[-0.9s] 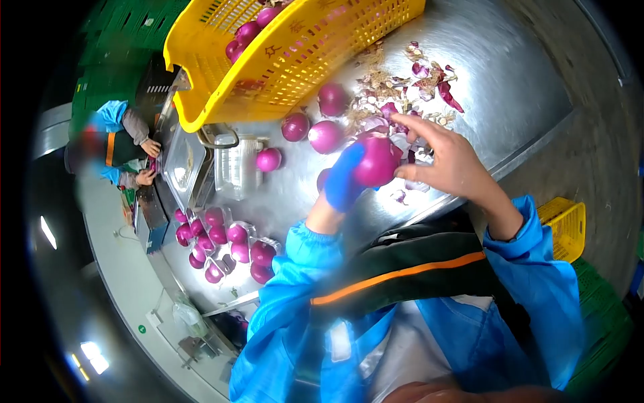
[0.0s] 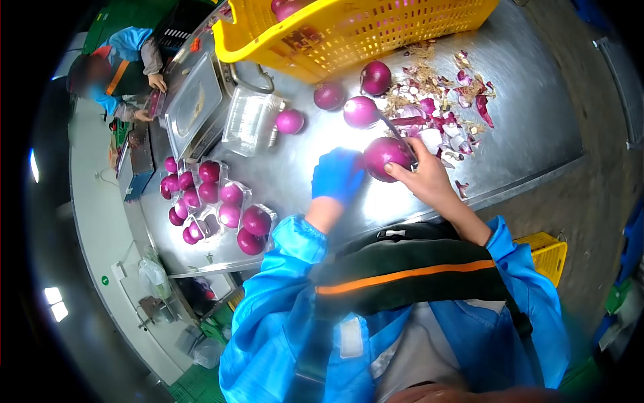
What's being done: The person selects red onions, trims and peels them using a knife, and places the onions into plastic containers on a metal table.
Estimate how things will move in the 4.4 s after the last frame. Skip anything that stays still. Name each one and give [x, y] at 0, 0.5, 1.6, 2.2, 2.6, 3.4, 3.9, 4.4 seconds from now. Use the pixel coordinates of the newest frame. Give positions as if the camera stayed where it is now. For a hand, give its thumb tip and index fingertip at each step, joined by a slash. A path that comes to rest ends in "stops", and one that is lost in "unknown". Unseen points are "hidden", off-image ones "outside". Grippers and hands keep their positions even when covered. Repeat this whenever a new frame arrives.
large peeled red onion: [387, 159] [380, 154] [380, 154] [278, 167] [256, 167] stops
peeled red onion: [344, 165] [332, 172] [314, 181] [252, 192] [247, 191] stops
small knife: [396, 135] [388, 138] [377, 147] [334, 170] [358, 184] [396, 158] [424, 122] [433, 91]
clear plastic container: [380, 177] [380, 177] [380, 177] [274, 183] [255, 179] stops
clear plastic container: [252, 121] [252, 121] [252, 121] [252, 121] [252, 121] [245, 137] [372, 171] [377, 128]
left hand: [362, 174]/[360, 151] [337, 169]/[327, 150] [300, 165]/[302, 161] [239, 185]/[240, 182] [240, 135]/[230, 125] [269, 168]/[269, 169] [370, 186]/[366, 166] outside
right hand: [391, 166]/[404, 141] [387, 155]/[394, 141] [374, 169]/[370, 168] [331, 183]/[339, 181] [351, 189]/[358, 180] [390, 169]/[396, 166] [417, 137]/[416, 141] [422, 112]/[422, 101]

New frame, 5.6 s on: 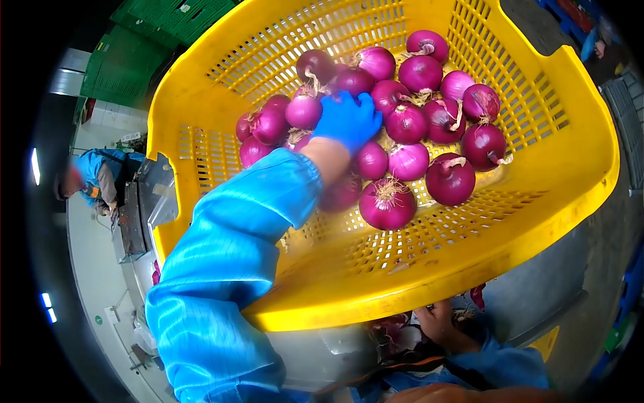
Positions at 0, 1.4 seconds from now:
left hand: [368, 118]/[363, 110] [140, 241]/[218, 123]
right hand: [412, 304]/[412, 292] [412, 335]/[413, 331]

